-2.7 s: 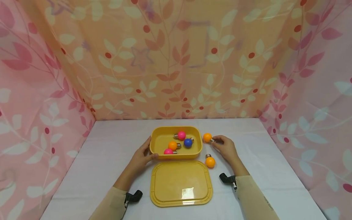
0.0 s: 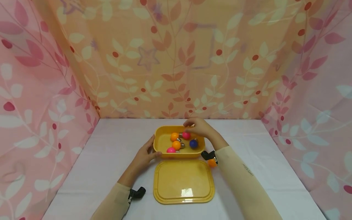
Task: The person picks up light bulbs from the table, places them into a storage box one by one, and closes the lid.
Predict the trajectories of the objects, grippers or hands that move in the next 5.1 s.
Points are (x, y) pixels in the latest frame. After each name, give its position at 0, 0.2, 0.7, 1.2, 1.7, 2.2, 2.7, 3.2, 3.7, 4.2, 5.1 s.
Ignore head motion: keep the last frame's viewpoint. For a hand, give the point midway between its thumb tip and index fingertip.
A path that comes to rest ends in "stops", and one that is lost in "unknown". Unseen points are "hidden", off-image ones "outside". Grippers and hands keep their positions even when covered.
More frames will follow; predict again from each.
orange light bulb: (212, 163) (212, 163) (212, 163) (212, 163) (212, 163) (212, 163) (213, 161) (213, 161) (213, 161) (213, 159) (213, 149)
right hand: (183, 129) (187, 129) (193, 134) (202, 141) (210, 152) (214, 155) (213, 160) (212, 162) (212, 162) (212, 160) (213, 150)

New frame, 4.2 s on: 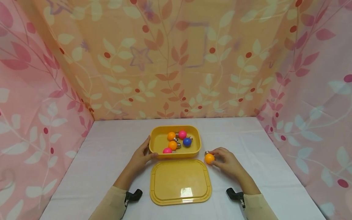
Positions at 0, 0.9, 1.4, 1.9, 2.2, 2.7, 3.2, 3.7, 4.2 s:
orange light bulb: (209, 158) (209, 148) (203, 138) (192, 133) (188, 133) (184, 133) (187, 150) stops
right hand: (209, 160) (209, 149) (203, 139) (192, 133) (187, 132) (183, 133) (184, 134) (190, 135) (195, 140)

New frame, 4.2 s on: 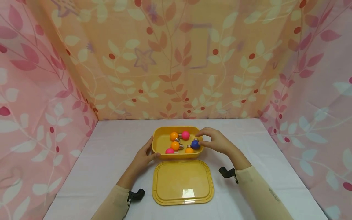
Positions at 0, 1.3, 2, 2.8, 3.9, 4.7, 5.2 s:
left hand: (155, 146) (155, 145) (155, 147) (153, 166) (155, 177) stops
right hand: (197, 141) (208, 160) (212, 163) (213, 169) (211, 177) stops

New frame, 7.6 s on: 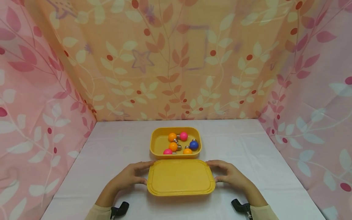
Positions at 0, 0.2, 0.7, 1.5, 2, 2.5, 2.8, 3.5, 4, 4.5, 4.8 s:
yellow plastic lid: (181, 177) (180, 176) (181, 172) (181, 167) (182, 165) (182, 161) (182, 158) (181, 152) (181, 148) (180, 139) (178, 136)
left hand: (151, 174) (150, 172) (150, 169) (149, 166) (151, 165) (151, 165) (151, 165) (149, 160) (149, 156) (149, 145) (149, 141)
right hand: (210, 173) (210, 172) (210, 168) (210, 166) (211, 165) (211, 164) (212, 163) (211, 158) (212, 153) (209, 141) (206, 137)

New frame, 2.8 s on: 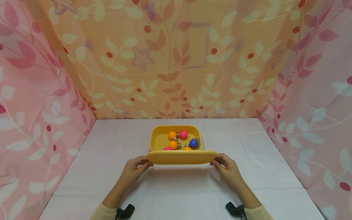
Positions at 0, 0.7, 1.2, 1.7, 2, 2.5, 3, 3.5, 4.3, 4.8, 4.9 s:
yellow plastic lid: (181, 157) (181, 150) (181, 147) (180, 138) (178, 135) (177, 134) (176, 135) (177, 136) stops
left hand: (151, 163) (149, 158) (149, 154) (149, 143) (149, 139) (150, 137) (150, 137) (150, 138) stops
right hand: (212, 162) (211, 157) (212, 152) (209, 140) (206, 136) (203, 135) (202, 136) (201, 136) stops

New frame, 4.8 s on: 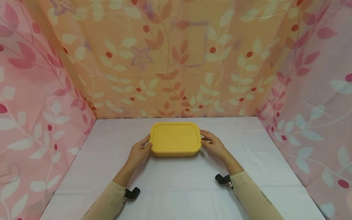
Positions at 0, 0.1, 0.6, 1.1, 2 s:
left hand: (150, 139) (150, 139) (150, 140) (151, 142) (148, 147)
right hand: (199, 136) (199, 137) (199, 137) (198, 140) (199, 144)

